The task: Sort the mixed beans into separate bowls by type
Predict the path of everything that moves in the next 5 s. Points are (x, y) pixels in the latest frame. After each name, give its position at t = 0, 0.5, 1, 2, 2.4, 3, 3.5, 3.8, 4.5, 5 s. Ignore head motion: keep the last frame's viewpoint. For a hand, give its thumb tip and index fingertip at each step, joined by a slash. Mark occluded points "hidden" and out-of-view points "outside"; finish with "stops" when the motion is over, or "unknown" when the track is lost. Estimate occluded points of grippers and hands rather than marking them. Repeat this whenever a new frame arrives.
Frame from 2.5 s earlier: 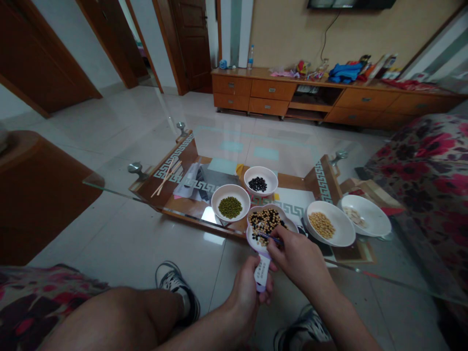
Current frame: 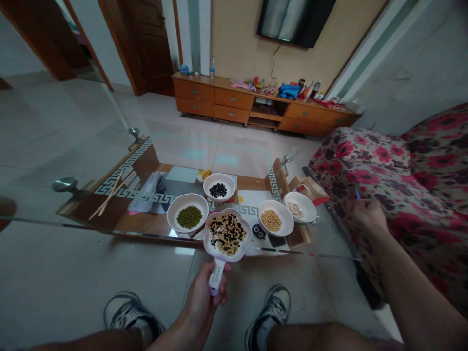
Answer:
purple-handled metal tweezers: (358, 194) (348, 208) (339, 218) (333, 218) (291, 204) (242, 229) (239, 245) (237, 245) (244, 241) (283, 220)

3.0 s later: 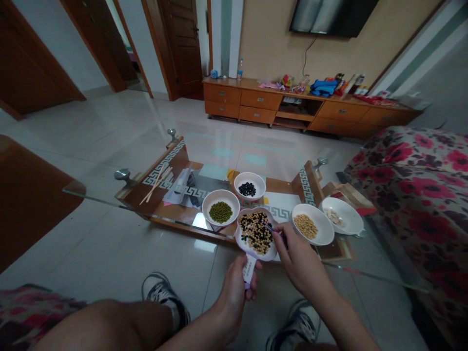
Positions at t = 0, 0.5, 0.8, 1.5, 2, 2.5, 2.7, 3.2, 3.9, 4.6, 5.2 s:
purple-handled metal tweezers: (276, 231) (271, 247) (268, 247) (277, 244) (323, 227) (291, 233) (285, 236) (274, 243) (272, 242) (268, 234) (253, 224)
right hand: (275, 233)/(273, 234) (268, 247)/(270, 247) (267, 247)/(270, 248) (274, 242)/(275, 243) (319, 226)/(325, 229) (287, 232)/(291, 233) (282, 237)/(285, 237) (273, 244)/(275, 245) (272, 243)/(273, 244) (267, 235)/(267, 235) (252, 224)/(249, 220)

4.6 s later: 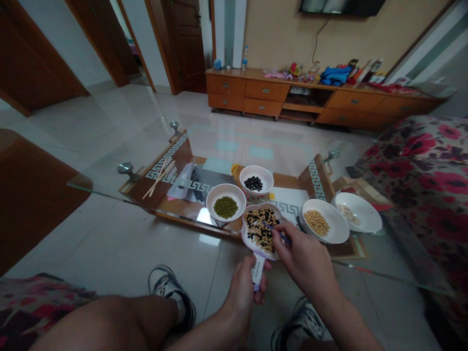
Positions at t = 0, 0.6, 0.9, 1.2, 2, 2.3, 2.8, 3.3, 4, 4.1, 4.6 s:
purple-handled metal tweezers: (277, 231) (261, 221) (281, 227) (286, 235) (271, 238) (271, 245) (270, 244) (271, 245) (274, 244) (284, 235) (332, 225)
right hand: (276, 232)/(275, 232) (260, 220)/(256, 216) (277, 228)/(277, 224) (283, 236)/(286, 235) (273, 241)/(274, 243) (273, 247)/(274, 248) (271, 247)/(271, 249) (272, 246)/(273, 248) (275, 243)/(275, 246) (283, 237)/(285, 238) (327, 225)/(333, 228)

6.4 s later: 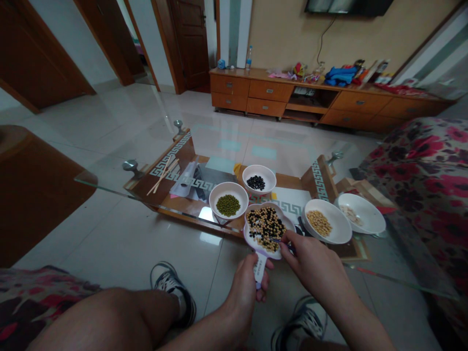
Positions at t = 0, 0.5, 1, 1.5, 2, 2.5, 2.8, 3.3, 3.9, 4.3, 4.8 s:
flower-shaped dish with lilac handle: (267, 230) (267, 230) (265, 231) (253, 233) (265, 231) (268, 230) (268, 230) (267, 231) (267, 230) (265, 230) (256, 230)
purple-handled metal tweezers: (283, 242) (282, 241) (281, 232) (251, 214) (285, 227) (293, 247) (291, 247) (289, 247) (288, 246) (284, 235) (254, 221)
right hand: (284, 243)/(284, 246) (283, 243)/(283, 245) (280, 233)/(279, 236) (253, 217)/(250, 217) (281, 226)/(281, 227) (292, 246)/(293, 250) (290, 246)/(290, 251) (288, 247)/(287, 250) (288, 245)/(287, 250) (282, 236)/(279, 237) (254, 222)/(250, 220)

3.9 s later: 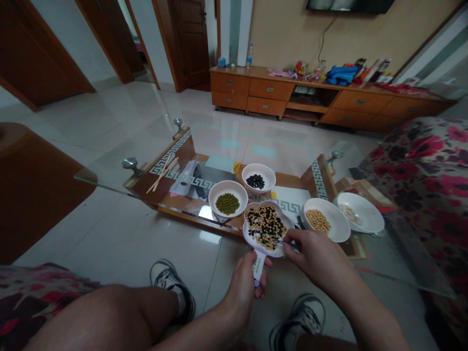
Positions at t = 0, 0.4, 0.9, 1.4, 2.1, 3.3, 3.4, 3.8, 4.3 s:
flower-shaped dish with lilac handle: (266, 228) (265, 229) (255, 228) (258, 227) (264, 227) stops
purple-handled metal tweezers: (287, 244) (283, 234) (253, 219) (260, 220) (272, 238) (263, 239) stops
right hand: (287, 243)/(286, 248) (281, 234)/(277, 235) (253, 220)/(249, 219) (259, 221)/(256, 218) (272, 241)/(272, 242) (263, 239)/(263, 242) stops

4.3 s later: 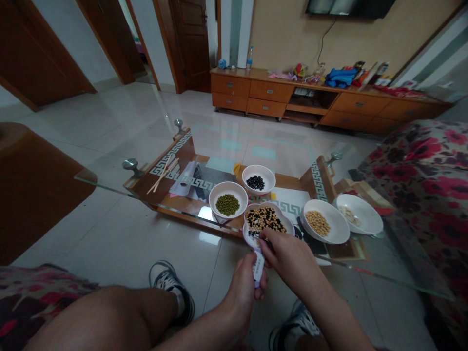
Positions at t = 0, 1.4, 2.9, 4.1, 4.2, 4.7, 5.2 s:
purple-handled metal tweezers: (263, 240) (290, 220) (288, 226) stops
left hand: (256, 252)/(265, 269) (257, 252)/(269, 263) (255, 245)/(268, 256) stops
right hand: (263, 239)/(263, 243) (286, 216)/(286, 217) (289, 227)/(292, 227) stops

